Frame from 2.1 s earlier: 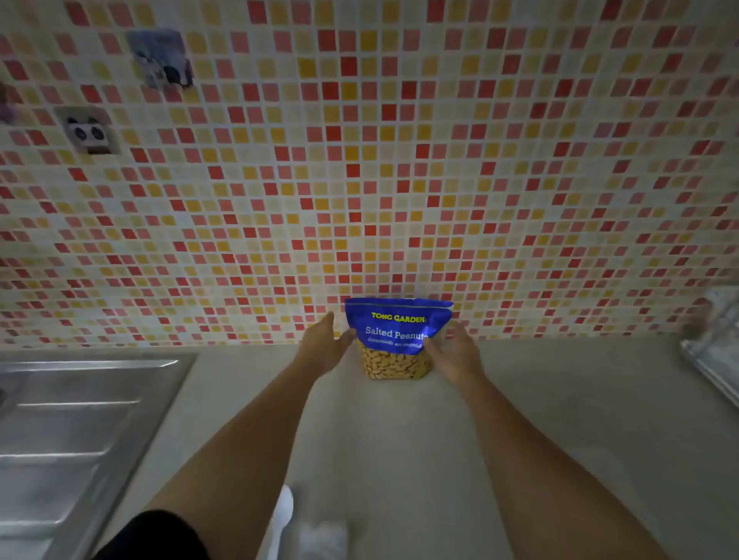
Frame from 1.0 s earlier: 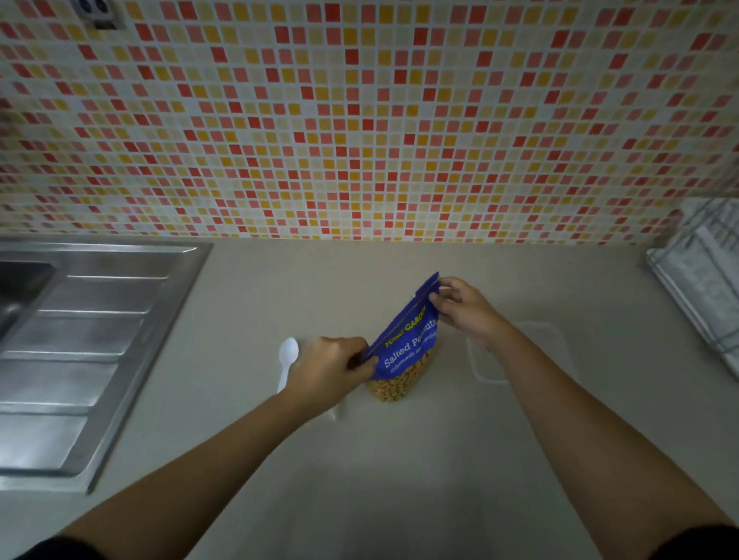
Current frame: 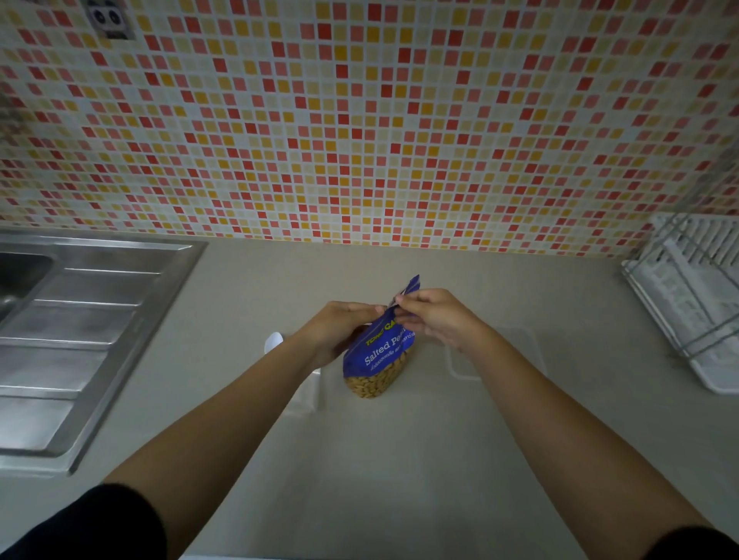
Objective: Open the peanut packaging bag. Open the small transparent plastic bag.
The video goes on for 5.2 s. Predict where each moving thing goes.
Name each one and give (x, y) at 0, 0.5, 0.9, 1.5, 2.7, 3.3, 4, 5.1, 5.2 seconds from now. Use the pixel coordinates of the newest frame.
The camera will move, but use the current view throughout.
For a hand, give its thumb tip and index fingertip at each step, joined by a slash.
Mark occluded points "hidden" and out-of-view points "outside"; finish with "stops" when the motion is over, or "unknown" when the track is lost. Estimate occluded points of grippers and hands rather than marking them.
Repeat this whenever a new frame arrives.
blue salted peanuts pouch: (379, 350) (379, 349) (378, 348) (375, 346) (375, 335) (375, 313) stops
left hand: (385, 308)/(391, 317) (383, 310)/(381, 318) (375, 311)/(377, 319) (361, 295)/(359, 301) (336, 329)/(345, 315) (337, 294)/(344, 297) (293, 389)/(289, 383) (282, 392)/(287, 392) (285, 394)/(287, 396)
right hand: (396, 297)/(392, 303) (392, 297)/(394, 302) (397, 310)/(392, 298) (398, 303)/(398, 307) (412, 339)/(405, 313) (407, 313)/(404, 302) (357, 392)/(356, 380) (307, 387)/(323, 371) (311, 389)/(327, 373)

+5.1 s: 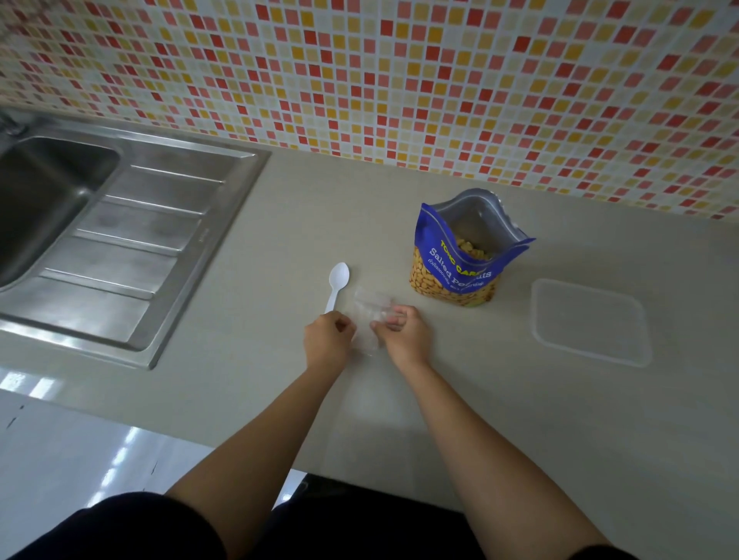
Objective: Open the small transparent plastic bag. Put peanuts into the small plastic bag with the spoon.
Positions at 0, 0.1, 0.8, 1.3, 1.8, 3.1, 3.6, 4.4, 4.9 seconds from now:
white plastic spoon: (335, 289) (335, 289) (335, 289) (335, 289) (335, 289) (335, 289) (335, 289) (335, 289) (336, 263)
small clear zip bag: (372, 318) (371, 318) (368, 323) (370, 324) (422, 339) (441, 317) (439, 326) (467, 313) (473, 304)
left hand: (347, 326)/(351, 327) (349, 329)/(351, 331) (349, 331)/(340, 316) (344, 333)/(349, 334) (380, 304)/(376, 307) (406, 307)/(406, 309) (418, 320)/(423, 322) (321, 304)/(307, 317) (327, 273)/(327, 279)
right hand: (372, 325)/(389, 311) (376, 328)/(392, 313) (384, 316)/(390, 315) (390, 320)/(395, 318) (424, 310)/(423, 309) (472, 322)/(483, 299) (415, 348)/(438, 293) (441, 323)/(469, 288) (447, 315)/(475, 282)

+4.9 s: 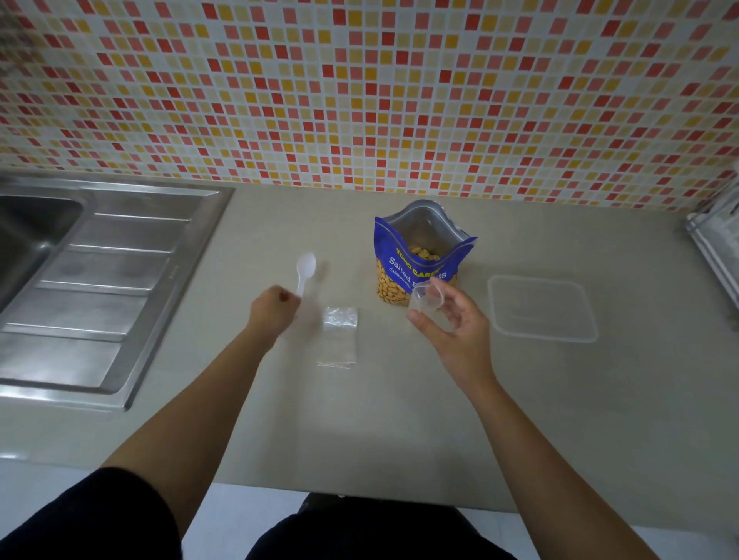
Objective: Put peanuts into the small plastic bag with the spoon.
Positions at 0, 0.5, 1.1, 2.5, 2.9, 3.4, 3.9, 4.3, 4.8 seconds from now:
white plastic spoon: (303, 281) (400, 163) (427, 219) (435, 220) (430, 214) (406, 210) (393, 207) (401, 187) (463, 166)
small clear zip bag: (428, 300) (462, 266) (464, 250) (473, 248) (472, 250) (471, 250) (463, 253) (460, 249) (461, 242)
left hand: (296, 292)/(297, 298) (381, 151)/(379, 154) (433, 214)/(418, 226) (435, 210)/(422, 222) (423, 200)/(421, 212) (383, 188)/(387, 200) (362, 188)/(369, 198) (364, 163)/(370, 171) (468, 131)/(457, 149)
right hand: (407, 313)/(428, 281) (438, 272)/(459, 247) (445, 257)/(464, 233) (454, 249)/(474, 229) (454, 251)/(471, 231) (451, 251)/(471, 230) (438, 255)/(463, 232) (435, 251)/(463, 228) (434, 234)/(458, 220)

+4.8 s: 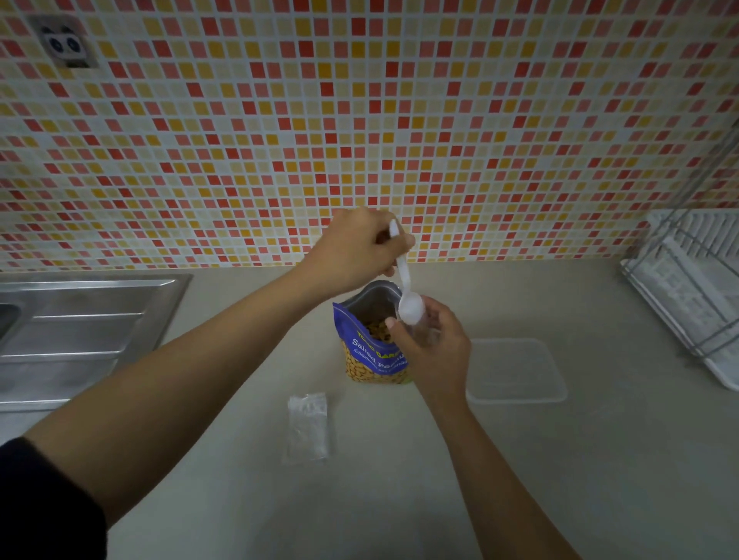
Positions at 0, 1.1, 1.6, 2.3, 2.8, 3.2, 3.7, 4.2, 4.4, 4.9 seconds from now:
white plastic spoon: (403, 269) (387, 308) (360, 301) (348, 280) (405, 278) (366, 297) (362, 310) stops
small clear zip bag: (418, 323) (431, 321) (431, 324) (414, 323) (418, 324) (436, 328) (462, 320) (481, 412) (496, 460) (495, 470)
left hand: (407, 228)/(400, 242) (385, 287)/(384, 299) (335, 272)/(342, 282) (313, 251)/(321, 259) (409, 235)/(400, 252) (364, 265)/(363, 278) (424, 329)/(416, 317) (472, 423)/(471, 431) (486, 464)/(482, 483) (477, 456)/(450, 444)
right hand: (391, 318)/(413, 301) (414, 324)/(429, 304) (414, 323)/(430, 306) (393, 328)/(420, 301) (390, 320)/(416, 299) (415, 317)/(436, 304) (442, 285)/(459, 283) (488, 387)/(491, 384) (496, 430)/(500, 430) (493, 431)/(499, 430)

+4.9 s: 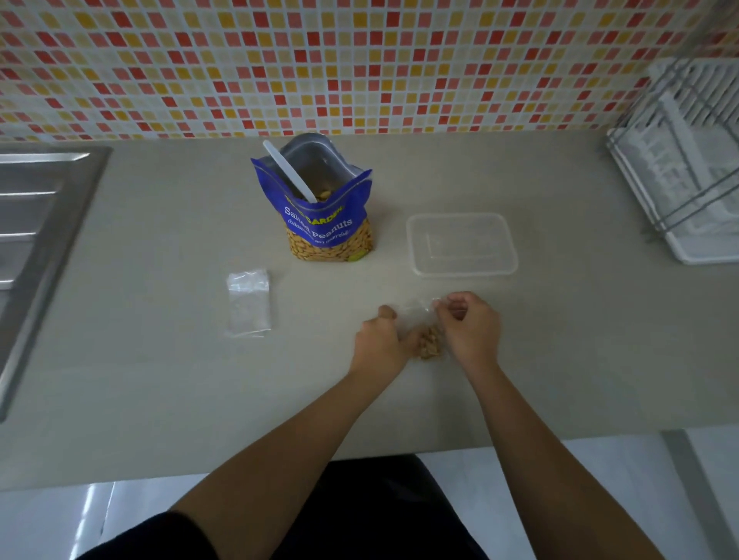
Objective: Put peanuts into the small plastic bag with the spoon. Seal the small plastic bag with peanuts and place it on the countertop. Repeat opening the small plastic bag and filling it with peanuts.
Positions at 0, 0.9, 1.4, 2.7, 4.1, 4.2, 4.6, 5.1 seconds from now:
small clear zip bag: (427, 331) (411, 332) stops
small clear zip bag: hidden (250, 299) (249, 302) (273, 277) (317, 261) (314, 260) (316, 254) (319, 257)
left hand: (416, 323)/(392, 315) (237, 323)/(242, 334) (237, 319)/(242, 333) (265, 262)/(272, 266) (294, 257)/(296, 259) (289, 259)/(293, 260) (274, 254)/(279, 256) (293, 252)/(298, 252)
right hand: (436, 302)/(444, 301) (255, 289)/(267, 275) (254, 280)/(257, 282) (280, 273)/(295, 232) (325, 255)/(334, 199) (322, 257)/(334, 202) (340, 258)/(352, 213) (296, 296)/(313, 216)

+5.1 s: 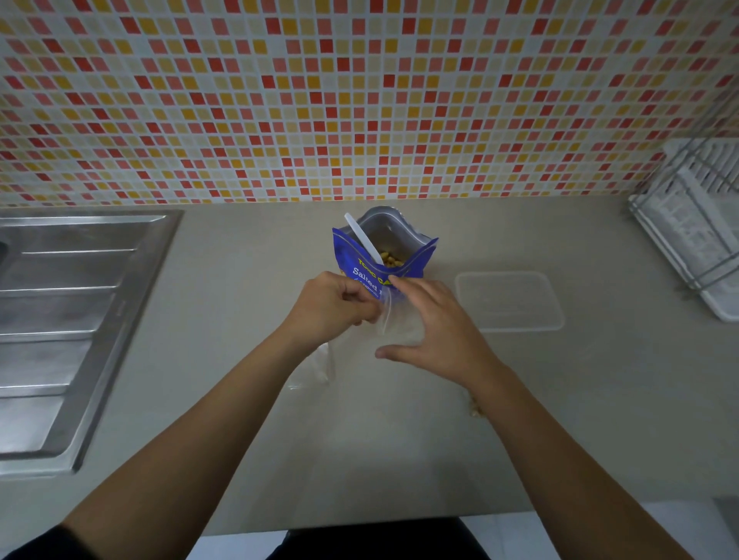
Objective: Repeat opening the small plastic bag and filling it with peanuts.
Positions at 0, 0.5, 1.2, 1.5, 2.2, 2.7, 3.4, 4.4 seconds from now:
white plastic spoon: (365, 239) (365, 239) (369, 231) (366, 233) (360, 236) (338, 217) (391, 172) (381, 239)
small clear zip bag: (396, 315) (419, 293) (432, 259) (432, 259) (436, 256) (422, 251) (421, 251) (434, 247)
left hand: (373, 311)/(377, 311) (370, 240)/(364, 250) (371, 194)/(368, 200) (383, 218)/(382, 228) (325, 213)/(335, 218) (297, 198)/(310, 199) (364, 117)/(371, 132) (361, 213)/(372, 221)
right hand: (376, 351)/(390, 279) (395, 307)/(411, 270) (409, 269)/(426, 235) (413, 267)/(426, 237) (413, 263)/(428, 235) (399, 259)/(421, 228) (397, 252)/(419, 226) (414, 254)/(425, 234)

